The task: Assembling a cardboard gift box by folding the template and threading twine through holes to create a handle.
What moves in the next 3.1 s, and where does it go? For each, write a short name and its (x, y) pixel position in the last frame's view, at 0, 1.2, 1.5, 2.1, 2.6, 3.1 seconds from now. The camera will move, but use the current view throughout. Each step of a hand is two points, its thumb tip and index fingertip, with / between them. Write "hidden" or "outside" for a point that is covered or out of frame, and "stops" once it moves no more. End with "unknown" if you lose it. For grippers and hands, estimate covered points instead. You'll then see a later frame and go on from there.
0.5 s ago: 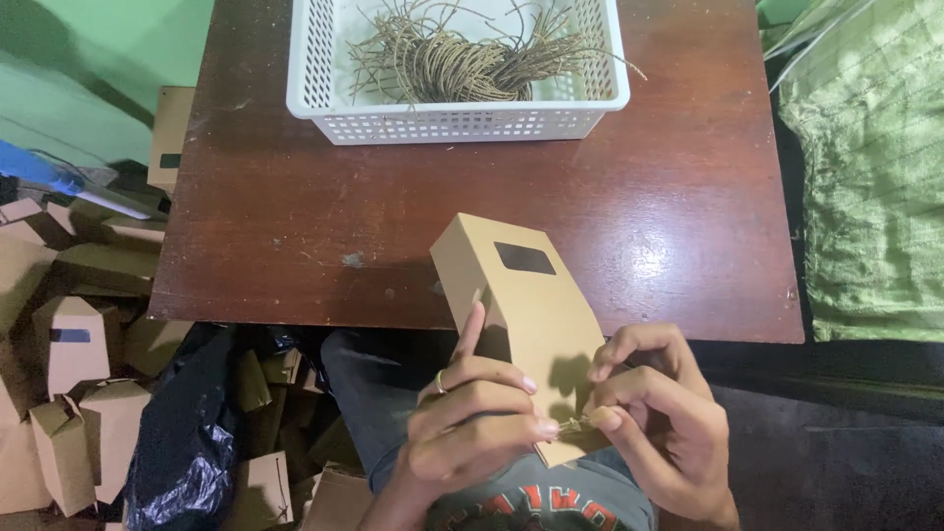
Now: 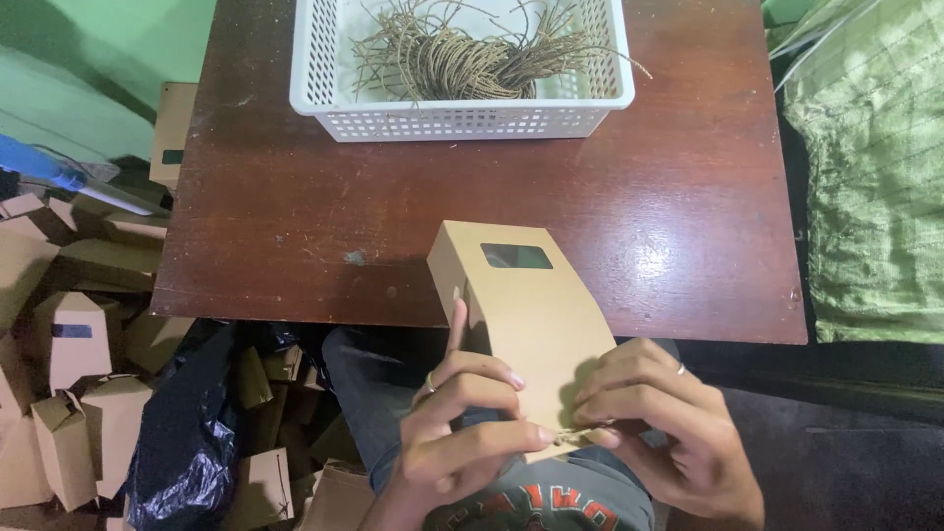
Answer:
brown cardboard gift box with window: (525, 327) (537, 313) (543, 314) (533, 317) (525, 358) (534, 386)
twine handle piece: (572, 435) (563, 425) (558, 422) (550, 431) (543, 439) (547, 459)
left hand: (523, 431)/(547, 432) (549, 432)/(538, 438) (553, 435)/(547, 437) (542, 421)/(561, 418) (503, 438)/(511, 426) (484, 459)/(489, 453)
right hand: (594, 435)/(580, 418) (575, 432)/(590, 416) (567, 415)/(581, 416) (573, 461)/(561, 424) (586, 429)/(578, 420) (656, 475)/(625, 447)

